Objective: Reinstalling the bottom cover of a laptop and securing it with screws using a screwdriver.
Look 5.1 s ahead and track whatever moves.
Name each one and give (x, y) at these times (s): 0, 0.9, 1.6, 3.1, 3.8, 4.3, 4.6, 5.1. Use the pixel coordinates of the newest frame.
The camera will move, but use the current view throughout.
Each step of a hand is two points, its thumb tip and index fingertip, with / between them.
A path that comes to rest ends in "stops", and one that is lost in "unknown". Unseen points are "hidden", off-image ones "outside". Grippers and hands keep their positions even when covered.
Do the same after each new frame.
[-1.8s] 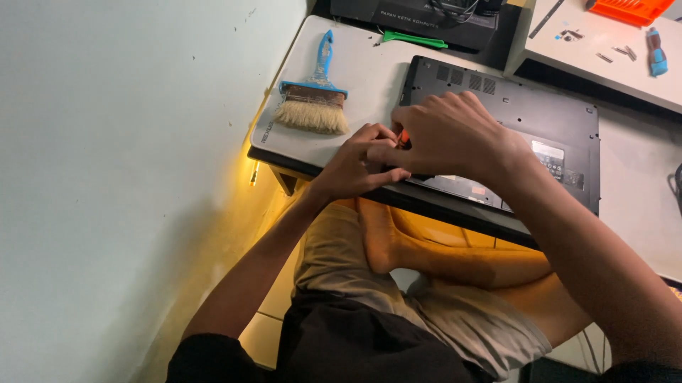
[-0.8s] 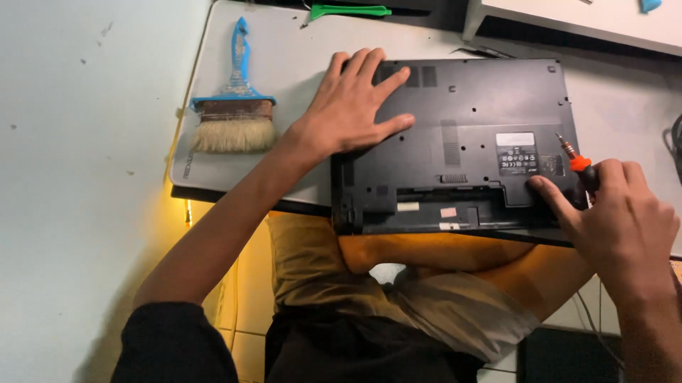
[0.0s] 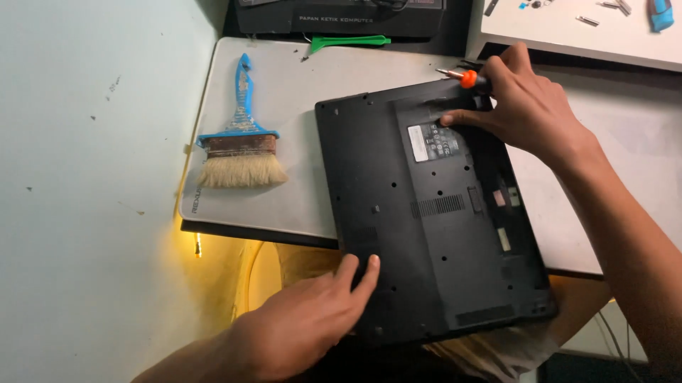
black laptop: (432, 211) (429, 163) (472, 181) stops
orange and black screwdriver: (475, 81) (384, 94) (444, 75) (441, 60) (431, 74) (430, 71) (416, 71) (385, 59)
tiny screw: hidden hidden hidden hidden (387, 65) (387, 68) (373, 76) (358, 91)
left hand: (335, 335)/(378, 261) (468, 232)/(458, 232) (293, 49)/(299, 51) (382, 55)/(381, 58) (381, 62)/(380, 66) (382, 65)/(382, 68) (370, 75)/(370, 75) (356, 93)/(357, 82)
right hand: (446, 119)/(491, 89) (368, 117)/(385, 95) (409, 101)/(440, 79) (444, 73)/(440, 51) (432, 80)/(425, 63) (435, 75)/(419, 59) (416, 79)/(411, 62) (383, 78)/(381, 57)

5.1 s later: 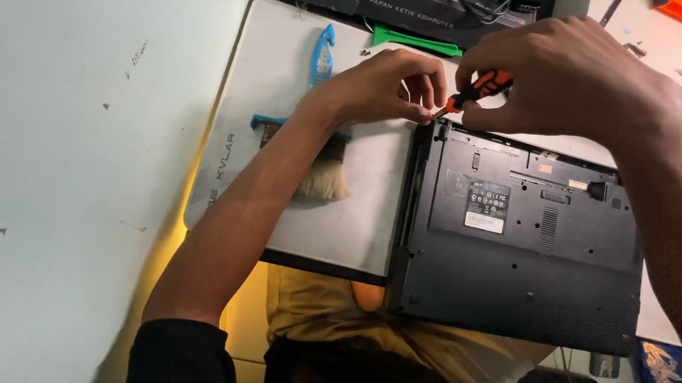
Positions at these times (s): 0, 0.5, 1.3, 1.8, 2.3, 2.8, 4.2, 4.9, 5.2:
orange and black screwdriver: (475, 90) (463, 90) (466, 81) (463, 83) (470, 87) (464, 86) (647, 126) (600, 127) (592, 131)
tiny screw: (434, 118) hidden hidden hidden hidden hidden (563, 142) hidden hidden
left hand: (427, 119)/(439, 110) (413, 112)/(431, 113) (439, 62)/(437, 87) outside/(366, 2) (375, 11)/(386, 29) (397, 44)/(405, 57) (394, 47)/(390, 55) (479, 185)/(496, 124) (476, 184)/(495, 123)
right hand: (468, 113)/(468, 84) (445, 110)/(457, 69) (447, 79)/(484, 77) (451, 83)/(468, 63) (449, 87)/(477, 85) (441, 87)/(465, 68) (657, 133)/(663, 117) (597, 143)/(608, 117) (588, 145)/(598, 114)

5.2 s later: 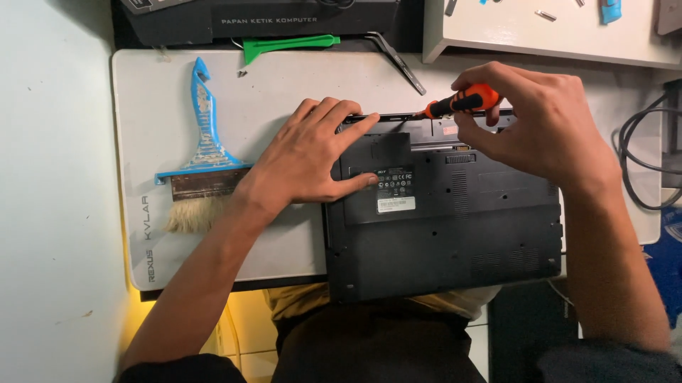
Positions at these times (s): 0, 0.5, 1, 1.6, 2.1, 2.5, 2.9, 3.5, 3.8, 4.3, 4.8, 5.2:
orange and black screwdriver: (458, 103) (433, 89) (436, 90) (444, 92) (438, 86) (439, 90) (431, 88) (443, 86) (443, 94) (441, 102) (449, 90) (435, 89)
left hand: (374, 178)/(376, 115) (373, 180)/(376, 121) (413, 127)/(415, 93) (433, 120)/(429, 105) (427, 120)/(433, 106) (438, 124)/(432, 107) (425, 120)/(416, 106) (433, 121)/(420, 113) (428, 118)/(428, 111) (431, 117)/(426, 112) (429, 107)/(424, 108) (412, 109)/(432, 96)
right hand: (459, 117)/(458, 87) (427, 107)/(447, 80) (421, 95)/(440, 66) (405, 96)/(466, 94) (413, 90)/(462, 86) (409, 84)/(474, 97) (395, 95)/(460, 95) (409, 91)/(457, 80) (413, 103)/(458, 83) (415, 88)/(477, 98) (426, 108)/(452, 72) (420, 95)/(452, 80)

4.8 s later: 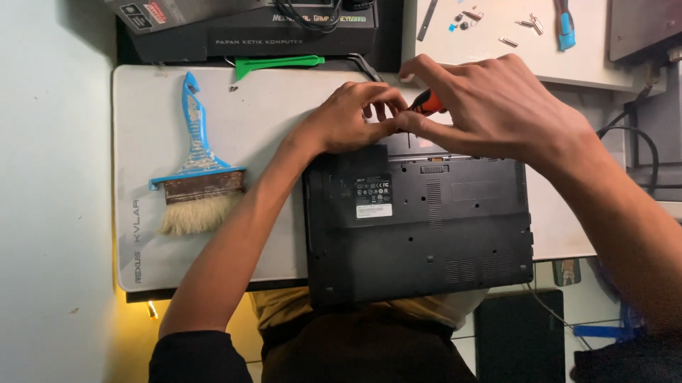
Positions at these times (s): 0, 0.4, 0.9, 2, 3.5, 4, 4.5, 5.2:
orange and black screwdriver: (423, 105) (410, 104) (416, 106) (407, 124) hidden hidden (416, 97) (398, 79)
left hand: (406, 120)/(403, 121) (391, 122)/(409, 110) (368, 88)/(389, 98) (360, 86)/(377, 100) (376, 114)/(389, 130) (387, 129)/(400, 142) (382, 91)/(397, 102) (229, 79)/(232, 80)
right hand: (401, 121)/(426, 89) (397, 109)/(426, 96) (395, 101)/(430, 98) (405, 104)/(446, 117) unknown

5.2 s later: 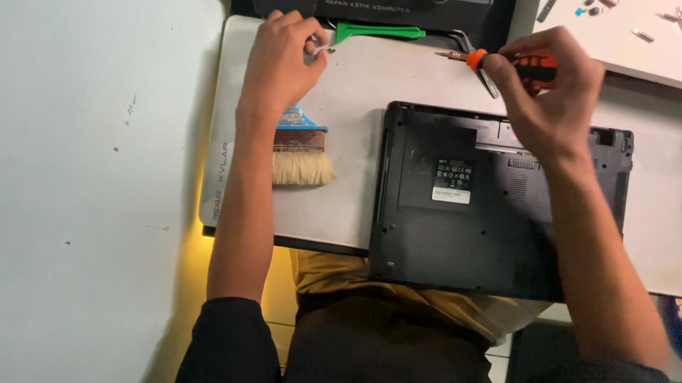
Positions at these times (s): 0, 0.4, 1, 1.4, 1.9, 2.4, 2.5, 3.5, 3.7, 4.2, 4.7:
orange and black screwdriver: (505, 64) (484, 73) (477, 79) (473, 82) (473, 83) (472, 83) (472, 83) (469, 86) (469, 86) (458, 98) (439, 108)
left hand: (323, 44)/(326, 45) (324, 48)/(325, 52) (346, 55)/(350, 58) (384, 102)/(387, 105) (385, 106)/(389, 105) (385, 106)/(386, 104) (386, 106)/(386, 105) (389, 108)/(394, 96) (389, 109)/(393, 95) (383, 104)/(396, 93) (378, 94)/(395, 95)
right hand: (491, 56)/(510, 55) (475, 67)/(489, 71) (463, 74)/(481, 74) (461, 73)/(475, 67) (458, 75)/(473, 70) (456, 77)/(471, 71) (456, 78)/(471, 72) (454, 80)/(469, 73) (452, 80)/(469, 73) (452, 95)/(464, 83) (425, 107)/(438, 104)

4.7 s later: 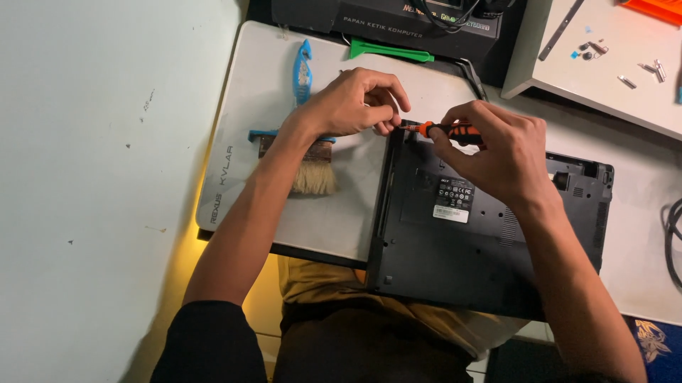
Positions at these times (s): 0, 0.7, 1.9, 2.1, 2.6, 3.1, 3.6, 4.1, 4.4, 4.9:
orange and black screwdriver: (448, 131) (446, 130) (443, 126) (439, 125) (432, 103) (411, 111) (417, 101) (426, 91) (421, 98) (424, 90)
left hand: (390, 113)/(406, 115) (404, 126)/(408, 117) (397, 126)/(406, 116) (394, 124)/(405, 116) (386, 113)/(408, 117) (398, 122)/(417, 113) (389, 105)/(400, 114) (401, 115)/(406, 116) (412, 125)/(420, 110) (408, 123)/(413, 119)
right hand: (435, 129)/(447, 128) (432, 125)/(448, 128) (433, 120)/(443, 119) (427, 118)/(438, 122) (429, 114)/(429, 85) (406, 74)/(449, 104) (406, 97)/(435, 95) (400, 92)/(432, 85) (397, 104)/(427, 90) (407, 103)/(441, 100)

